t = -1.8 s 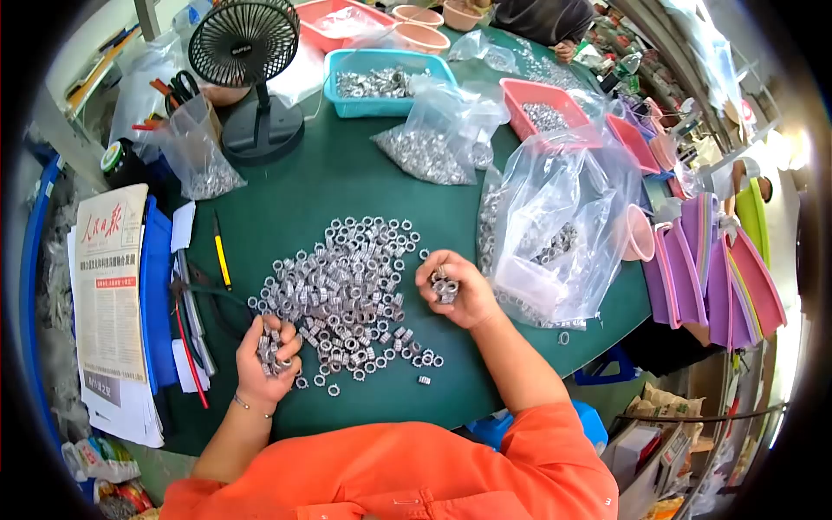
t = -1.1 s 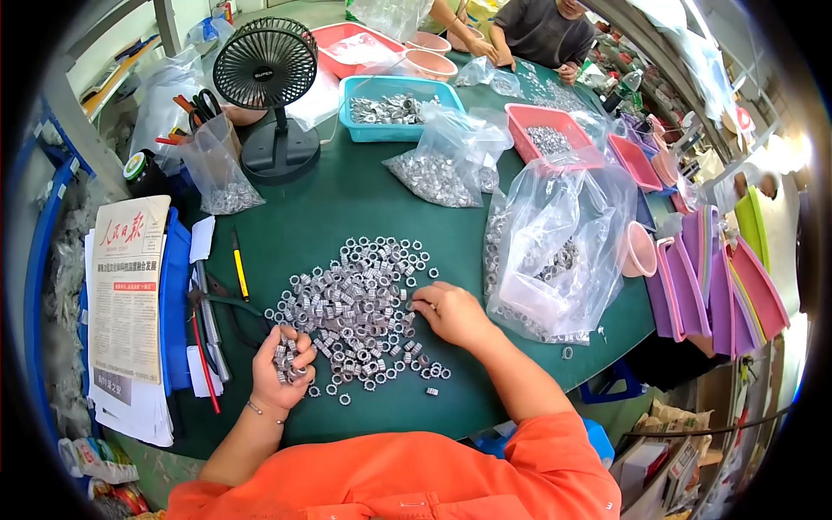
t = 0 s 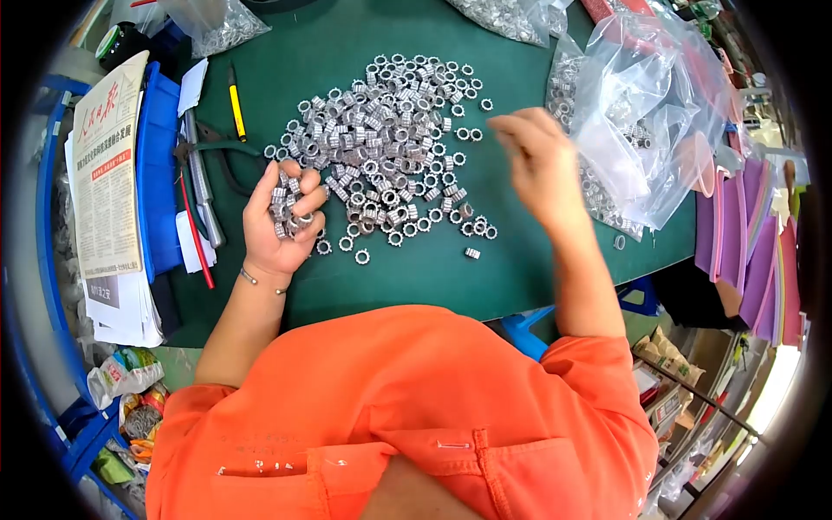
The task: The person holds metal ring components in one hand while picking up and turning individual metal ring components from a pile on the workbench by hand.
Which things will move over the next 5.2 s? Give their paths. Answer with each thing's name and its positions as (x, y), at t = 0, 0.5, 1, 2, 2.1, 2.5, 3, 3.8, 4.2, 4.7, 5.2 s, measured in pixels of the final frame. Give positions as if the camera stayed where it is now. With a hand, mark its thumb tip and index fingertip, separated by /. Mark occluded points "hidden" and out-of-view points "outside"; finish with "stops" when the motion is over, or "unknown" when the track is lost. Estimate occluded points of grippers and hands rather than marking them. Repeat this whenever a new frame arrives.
handful of metal rings: (287, 205) (287, 205) (287, 205) (287, 205) (287, 207) hidden hidden (286, 207) (287, 207) (286, 205) (268, 201)
small bunch of metal rings: hidden (512, 139) (510, 133) (506, 120) (502, 134) (487, 129) (510, 169) hidden hidden (520, 140) (488, 206)
ribbed metal ring: (486, 104) (486, 104) (486, 104) (486, 104) (486, 104) (486, 104) (486, 104) (486, 104) (486, 105) (506, 113) hidden
right hand: (513, 136)/(512, 116) (487, 139)/(484, 128) (463, 146)/(465, 137) (517, 109)/(501, 103) (500, 105)/(487, 107) (457, 128)/(460, 123) (490, 147)/(482, 141) (463, 179)/(459, 165) (485, 104)/(496, 98) (519, 108)/(500, 102) (464, 197)/(469, 192)

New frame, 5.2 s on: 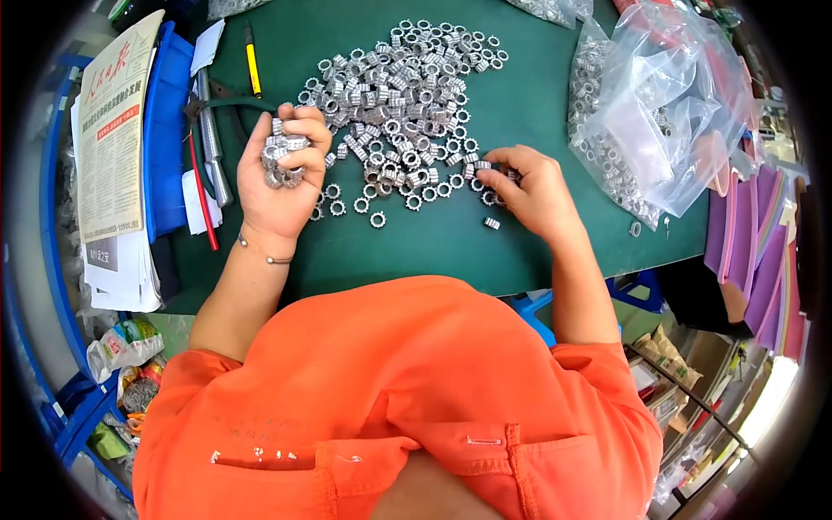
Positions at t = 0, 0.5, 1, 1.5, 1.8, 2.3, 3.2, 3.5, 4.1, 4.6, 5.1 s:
handful of metal rings: (282, 155) (313, 169) (319, 176) (324, 175) (322, 180) (324, 181) (313, 170) (317, 176) (323, 181) stops
small bunch of metal rings: (511, 175) (538, 196) (523, 187) (542, 198) (554, 204) (536, 212) hidden hidden hidden hidden hidden
ribbed metal ring: (491, 222) (491, 222) (491, 222) (491, 222) (491, 222) (491, 222) (491, 222) (491, 222) (491, 222) (490, 221) (518, 212)
left hand: (269, 116)/(277, 113) (300, 125)/(310, 125) (307, 132)/(318, 132) (314, 131)/(326, 132) (311, 134)/(323, 136) (315, 133)/(327, 137) (302, 131)/(315, 132) (310, 134)/(323, 136) (315, 136)/(330, 139) (316, 137)/(331, 141) unknown
right hand: (488, 164)/(492, 161) (539, 158)/(524, 155) (496, 179)/(500, 172) (541, 168)/(521, 155) (549, 182)/(537, 172) (517, 203)/(514, 194) (603, 155)/(602, 148) (502, 203)/(509, 184) (506, 222)/(505, 203) (492, 222)/(493, 211) (527, 212)/(513, 201)

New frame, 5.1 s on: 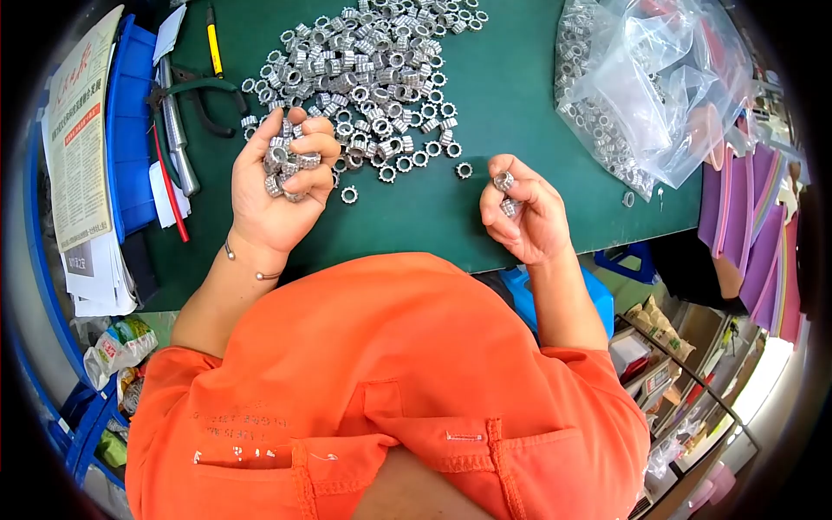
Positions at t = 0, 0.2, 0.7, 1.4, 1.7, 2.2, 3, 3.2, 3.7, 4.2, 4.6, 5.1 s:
small bunch of metal rings: (510, 205) (511, 205) (491, 186) (499, 171) (501, 170) (505, 168) (497, 157) (500, 157) (476, 117) (507, 138) (463, 108) (484, 156)
right hand: (512, 180)/(497, 168) (512, 180)/(497, 169) (465, 177)/(474, 164) (488, 135)/(487, 137) (461, 139)/(453, 137) (490, 147)/(472, 131) (492, 128)/(474, 121) (498, 130)/(481, 124) (451, 115)/(458, 103) (507, 101)/(489, 94) (440, 106)/(445, 96) (465, 126)/(455, 121)

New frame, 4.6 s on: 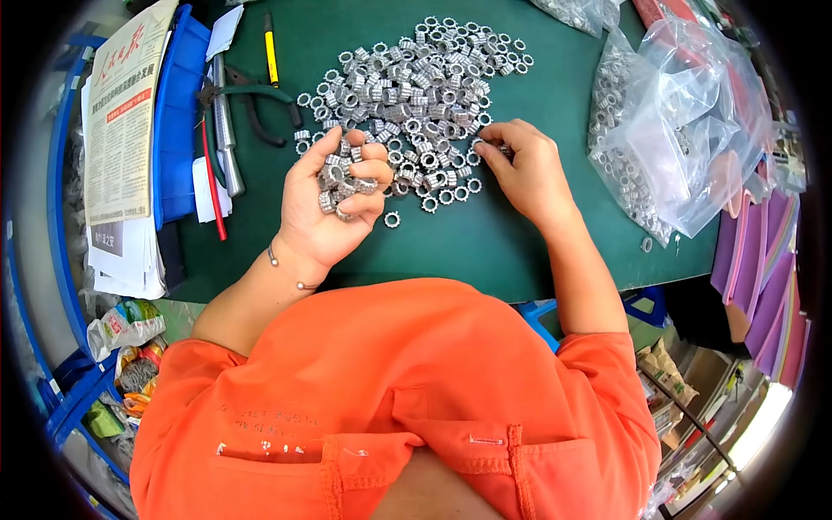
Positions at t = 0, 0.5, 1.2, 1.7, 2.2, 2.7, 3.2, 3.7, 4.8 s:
small bunch of metal rings: (504, 149) (521, 198) (508, 183) (533, 173) (520, 188) hidden hidden hidden hidden
right hand: (484, 146)/(489, 137) (506, 168)/(497, 163) (478, 179)/(473, 173) (505, 163)/(496, 157) (516, 172)/(518, 164) (708, 132)/(718, 125) (461, 177)/(471, 164) (483, 187)/(502, 157) (474, 183)/(472, 181)

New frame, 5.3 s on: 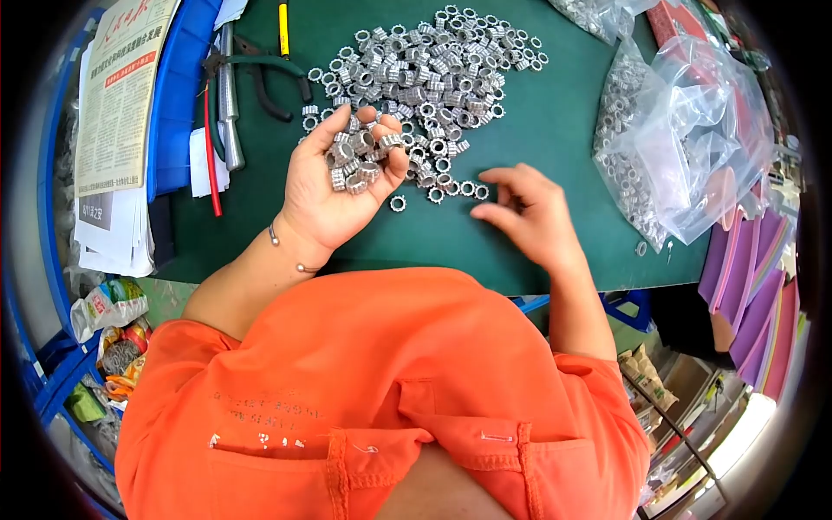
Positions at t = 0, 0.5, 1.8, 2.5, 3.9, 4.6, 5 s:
handful of metal rings: (358, 157) (358, 159) (362, 162) (359, 160) (358, 165) (340, 148) (329, 146)
small bunch of metal rings: hidden (525, 208) hidden (502, 189) (504, 244) (493, 239) (460, 191)
ribbed metal ring: (481, 192) (526, 195) hidden hidden hidden hidden hidden
left hand: (345, 108)/(361, 115) (345, 109)/(362, 115) (348, 114)/(366, 120) (345, 112)/(363, 116) (345, 115)/(363, 121) (322, 102)/(338, 106) (309, 104)/(321, 105)
right hand: (481, 208)/(490, 184) (527, 203)/(522, 177) (446, 198)/(457, 185) (487, 186)/(482, 177) (467, 261)/(479, 235) (490, 209)/(481, 220) (433, 192)/(434, 172)

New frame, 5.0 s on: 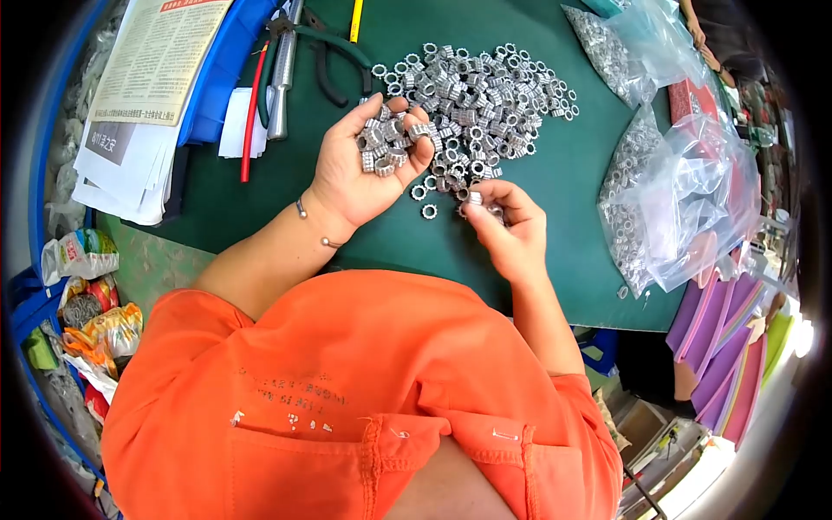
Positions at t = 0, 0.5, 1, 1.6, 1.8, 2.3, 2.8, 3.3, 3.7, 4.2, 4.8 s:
small bunch of metal rings: (493, 212) (505, 209) (508, 221) (502, 194) (520, 196) (522, 214) (529, 218) (503, 181) (539, 197) (519, 190) (509, 186)
right hand: (468, 208)/(472, 191) (476, 205)/(476, 188) (480, 214)/(479, 195) (474, 176)/(484, 169) (490, 183)/(498, 182) (531, 176)/(516, 176) (559, 194)/(537, 188) (482, 168)/(488, 153) (536, 173)/(528, 164) (498, 175)/(504, 166) (489, 174)/(498, 169)

